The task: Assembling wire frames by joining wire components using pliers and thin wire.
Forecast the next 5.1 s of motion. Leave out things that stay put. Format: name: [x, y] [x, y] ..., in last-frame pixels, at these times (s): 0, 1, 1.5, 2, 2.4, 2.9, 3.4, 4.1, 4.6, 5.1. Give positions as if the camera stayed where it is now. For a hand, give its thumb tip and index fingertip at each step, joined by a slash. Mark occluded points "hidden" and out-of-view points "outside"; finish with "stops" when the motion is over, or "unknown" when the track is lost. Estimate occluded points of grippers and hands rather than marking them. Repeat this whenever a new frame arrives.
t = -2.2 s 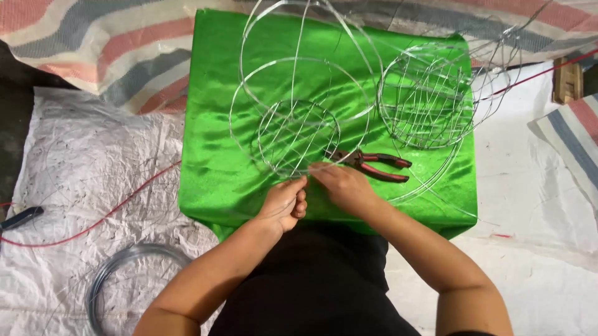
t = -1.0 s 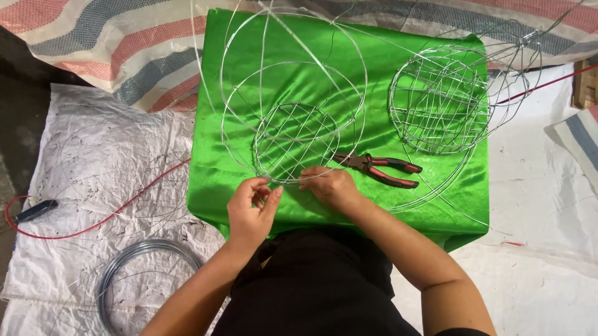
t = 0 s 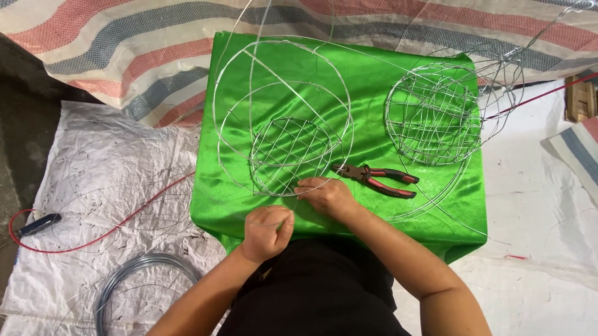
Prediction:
open wire frame with rings and mesh base: [285, 126] [285, 123] [277, 107] [273, 104] [271, 105] [270, 103] [272, 105] [267, 107] [268, 107] [278, 110]
red and black pliers: [373, 177] [373, 177] [373, 177] [366, 174] [353, 201] [327, 208] [332, 203] [332, 201] [340, 190] [348, 209]
left hand: [295, 214]/[293, 213] [301, 209]/[305, 192] [296, 171]/[280, 181] [292, 166]/[282, 175] [291, 168]/[281, 176] [290, 167]/[278, 178] [291, 170]/[280, 179] [287, 162]/[279, 174] [290, 162]/[286, 172] [298, 169]/[297, 179]
right hand: [301, 191]/[300, 196] [308, 188]/[301, 193] [315, 180]/[308, 175] [367, 192]/[374, 170] [355, 222]/[354, 217] [329, 223]/[324, 223] [333, 217]/[335, 227] [341, 216]/[343, 202] [361, 197]/[357, 190] [352, 225]/[351, 226]

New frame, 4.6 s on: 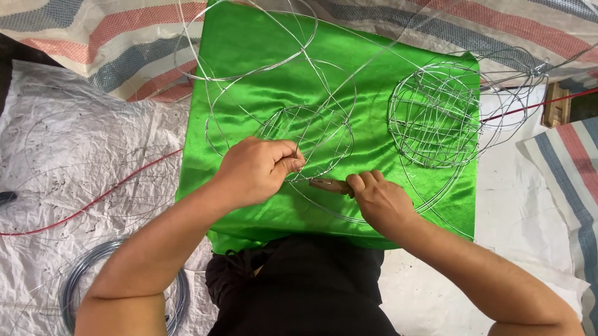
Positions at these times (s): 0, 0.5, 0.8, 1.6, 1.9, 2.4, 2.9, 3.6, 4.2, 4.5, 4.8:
open wire frame with rings and mesh base: [280, 97] [291, 100] [298, 107] [319, 115] [319, 114] [320, 116] [323, 117] [328, 121] [325, 115] [309, 100] [300, 89]
red and black pliers: [344, 188] [357, 212] [361, 213] [366, 214] [363, 214] [358, 214] [350, 220] [345, 231] [340, 226] [332, 211] [331, 190]
left hand: [302, 161]/[295, 171] [309, 168]/[306, 179] [319, 180]/[318, 189] [317, 182]/[319, 201] [315, 180]/[320, 199] [315, 181]/[318, 203] [318, 184]/[318, 202] [317, 186]/[320, 207] [325, 181]/[329, 196] [328, 170]/[333, 177] [335, 144]/[329, 151]
right hand: [360, 193]/[356, 186] [356, 225]/[353, 225] [363, 225]/[357, 225] [363, 226]/[359, 225] [359, 223]/[356, 223] [345, 220]/[347, 230] [334, 215]/[337, 228] [329, 221]/[328, 232] [320, 220]/[330, 235] [314, 207]/[319, 222] [320, 205]/[324, 206]

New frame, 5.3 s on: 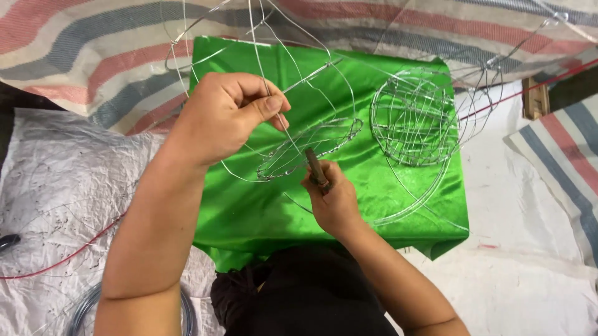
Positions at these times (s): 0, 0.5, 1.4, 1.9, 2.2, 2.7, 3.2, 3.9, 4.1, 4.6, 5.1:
open wire frame with rings and mesh base: [273, 89] [247, 76] [253, 83] [246, 105] [245, 110] [254, 113] [252, 120] [251, 129] [248, 151] [238, 160] [246, 188]
red and black pliers: [318, 174] [319, 176] [337, 180] [356, 158] [349, 159] [362, 164] stops
left hand: [278, 102]/[286, 110] [257, 94]/[266, 113] [268, 110]/[269, 118] [246, 111]/[256, 90] [244, 118]/[263, 120] [267, 122]/[283, 116] [208, 40]/[224, 45] [177, 6]/[192, 0] [201, 19]/[206, 15] [144, 48]/[138, 44] [144, 58]/[140, 63]
right hand: [302, 179]/[310, 171] [309, 199]/[303, 187] [333, 203]/[324, 185] [350, 171]/[357, 150] [340, 175]/[344, 146] [283, 166]/[286, 148] [293, 160]/[284, 151] [300, 178]/[286, 164] [294, 178]/[290, 166] [302, 167]/[293, 159] [300, 162]/[298, 154]

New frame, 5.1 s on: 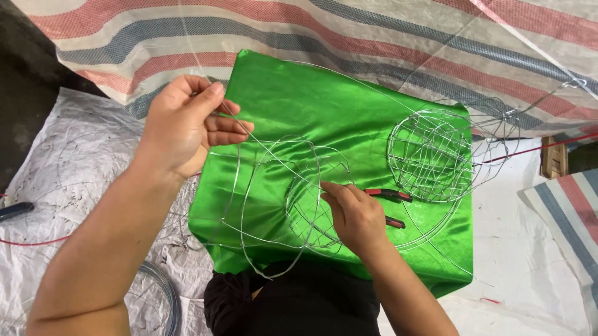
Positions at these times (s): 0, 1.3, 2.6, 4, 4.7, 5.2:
open wire frame with rings and mesh base: [271, 205] [291, 198] [283, 200] [274, 208] [277, 205] [270, 205]
left hand: [213, 83]/[209, 86] [245, 117]/[232, 97] [295, 145]/[306, 146] [322, 170]/[318, 169] [191, 102]/[222, 92] unknown
right hand: [323, 191]/[322, 184] [361, 180]/[361, 169] [344, 175]/[335, 169] [337, 184]/[336, 179] [349, 185]/[345, 179] [360, 170]/[357, 161]

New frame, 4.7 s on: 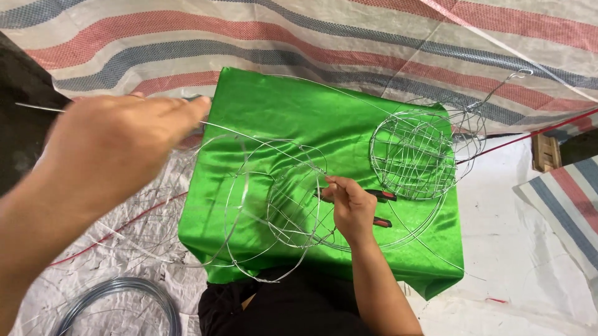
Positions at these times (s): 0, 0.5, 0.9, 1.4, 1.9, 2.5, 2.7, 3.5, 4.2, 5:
open wire frame with rings and mesh base: [260, 205] [257, 208] [256, 204] [252, 139] [250, 118] [253, 121] [252, 120] [262, 120] stops
right hand: [334, 186]/[329, 181] [341, 170]/[337, 162] [326, 182]/[322, 172] [306, 198]/[305, 195] [278, 182]/[277, 176] [282, 183]/[282, 179] [283, 184]/[285, 182] [287, 188]/[285, 198] [286, 188]/[285, 183] [289, 193]/[296, 170]

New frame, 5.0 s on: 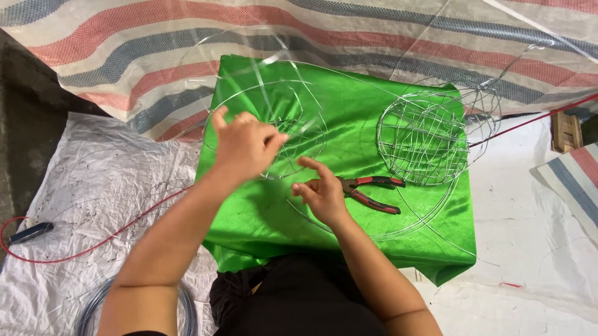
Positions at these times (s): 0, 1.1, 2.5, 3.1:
open wire frame with rings and mesh base: [266, 107] [259, 92] [267, 110] [262, 97]
left hand: [283, 136]/[273, 145] [257, 129]/[248, 139] [281, 164]/[274, 174] [268, 110]/[265, 116]
right hand: [296, 184]/[303, 161] [274, 160]/[275, 146] [284, 175]/[280, 177] [313, 165]/[314, 158]

